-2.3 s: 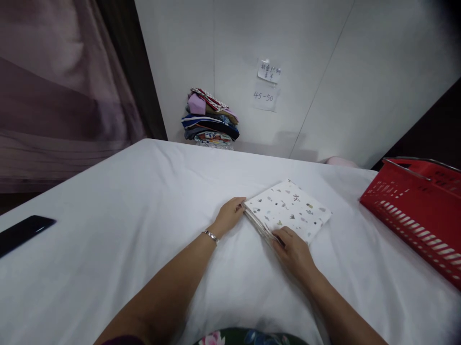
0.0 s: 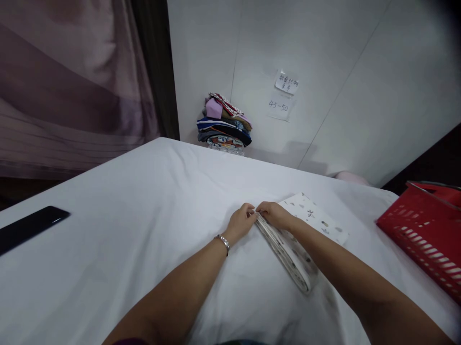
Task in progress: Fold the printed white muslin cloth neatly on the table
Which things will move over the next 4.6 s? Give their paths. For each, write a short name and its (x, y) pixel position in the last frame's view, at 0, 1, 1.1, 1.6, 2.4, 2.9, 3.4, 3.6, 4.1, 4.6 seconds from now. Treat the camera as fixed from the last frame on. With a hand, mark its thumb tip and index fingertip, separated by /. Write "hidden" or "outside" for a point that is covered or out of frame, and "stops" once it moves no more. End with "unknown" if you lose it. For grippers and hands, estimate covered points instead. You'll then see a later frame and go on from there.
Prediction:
right hand: (262, 213)/(255, 213) (269, 221)/(263, 221) (275, 225)/(270, 227) (284, 240)/(280, 243) (283, 244)/(284, 250) (284, 244)/(284, 249) (283, 245)/(283, 250) (285, 243)/(283, 246) (285, 248)/(280, 249) (283, 246)/(280, 248)

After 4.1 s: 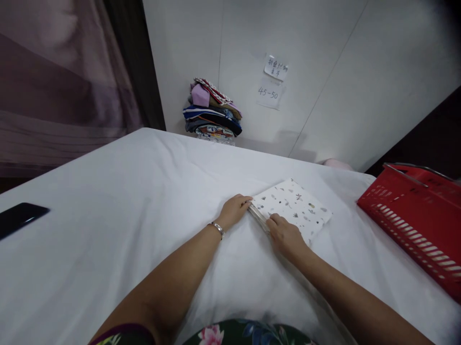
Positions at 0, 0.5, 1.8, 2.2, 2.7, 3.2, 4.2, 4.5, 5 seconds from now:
left hand: (250, 203)/(254, 200) (250, 202)/(254, 200) (249, 206)/(253, 200) (248, 206)/(253, 199) (247, 207)/(251, 199) (246, 203)/(247, 206) (247, 201)/(246, 194) (249, 199)/(248, 202) (249, 199)/(248, 201)
right hand: (275, 229)/(270, 231) (273, 227)/(270, 230) (266, 222)/(264, 218) (262, 216)/(262, 214) (257, 207)/(256, 205) (258, 207)/(256, 205) (256, 208)/(253, 206) (257, 217)/(255, 212) (276, 261)/(266, 242)

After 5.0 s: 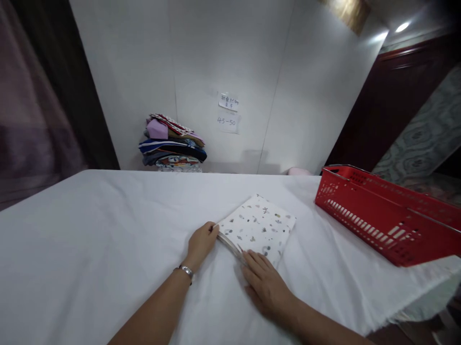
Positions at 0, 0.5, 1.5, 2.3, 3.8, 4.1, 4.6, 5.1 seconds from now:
printed white muslin cloth: (257, 232) (261, 230) (257, 231) (251, 227) stops
left hand: (217, 227)/(218, 230) (242, 238)/(243, 228) (229, 218)/(227, 226) (232, 252)/(227, 257) (233, 256)/(228, 260) (233, 256)/(228, 260) (231, 256)/(229, 259) (229, 254)/(228, 259)
right hand: (252, 289)/(240, 270) (252, 290)/(242, 274) (282, 227)/(291, 218) (236, 220)/(233, 208) (221, 217)/(226, 207) (217, 223)/(224, 211) (221, 237)/(225, 224) (224, 270)/(225, 244)

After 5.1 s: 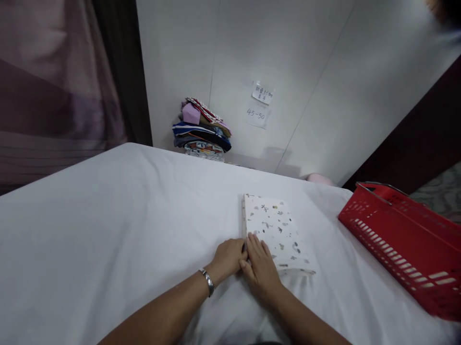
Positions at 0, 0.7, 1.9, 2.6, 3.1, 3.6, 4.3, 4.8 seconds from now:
left hand: (247, 249)/(245, 253) (265, 220)/(258, 209) (265, 208)/(256, 197) (260, 207)/(254, 200) (250, 270)/(246, 271) (249, 273)/(244, 273) (248, 271)/(245, 273) (247, 269)/(246, 273)
right hand: (241, 263)/(244, 239) (237, 277)/(237, 247) (282, 219)/(286, 207) (275, 207)/(279, 201) (262, 269)/(258, 260) (260, 265)/(253, 265) (255, 274)/(249, 263) (257, 267)/(249, 263)

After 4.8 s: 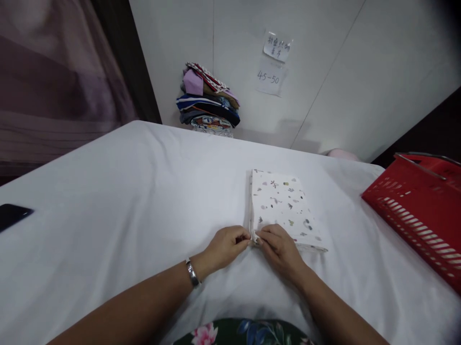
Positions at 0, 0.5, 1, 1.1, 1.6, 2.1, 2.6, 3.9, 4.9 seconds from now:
left hand: (250, 242)/(250, 245) (248, 242)/(249, 246) (249, 242)/(250, 246) (250, 241)/(251, 246) (250, 237)/(252, 244) (251, 240)/(254, 245) (251, 240)/(251, 249) (254, 231)/(246, 245) (258, 228)/(249, 240)
right hand: (261, 240)/(253, 236) (263, 239)/(255, 232) (256, 250)/(253, 236) (257, 246)/(253, 236) (261, 241)/(254, 237) (263, 238)/(255, 238) (258, 247)/(253, 234) (260, 243)/(252, 238) (323, 249)/(318, 236)

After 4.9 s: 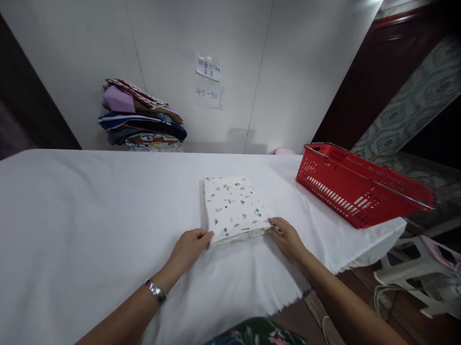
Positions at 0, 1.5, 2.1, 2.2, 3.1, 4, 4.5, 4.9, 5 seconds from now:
printed white muslin cloth: (233, 206) (229, 208) (232, 208) (231, 208) (231, 212) (231, 213) (236, 209) stops
left hand: (213, 232)/(207, 247) (212, 239)/(209, 251) (214, 241)/(212, 248) (213, 242)/(212, 249) (214, 242)/(212, 249) (213, 241)/(212, 249) (211, 243)/(209, 246) (212, 241)/(211, 242) (201, 229)/(200, 228)
right hand: (271, 230)/(266, 220) (247, 215)/(240, 203) (203, 182)/(205, 186) (203, 182)/(205, 186) (207, 184)/(206, 184) (206, 187)/(210, 186) (215, 167)/(217, 168) (240, 159)/(234, 153) unknown

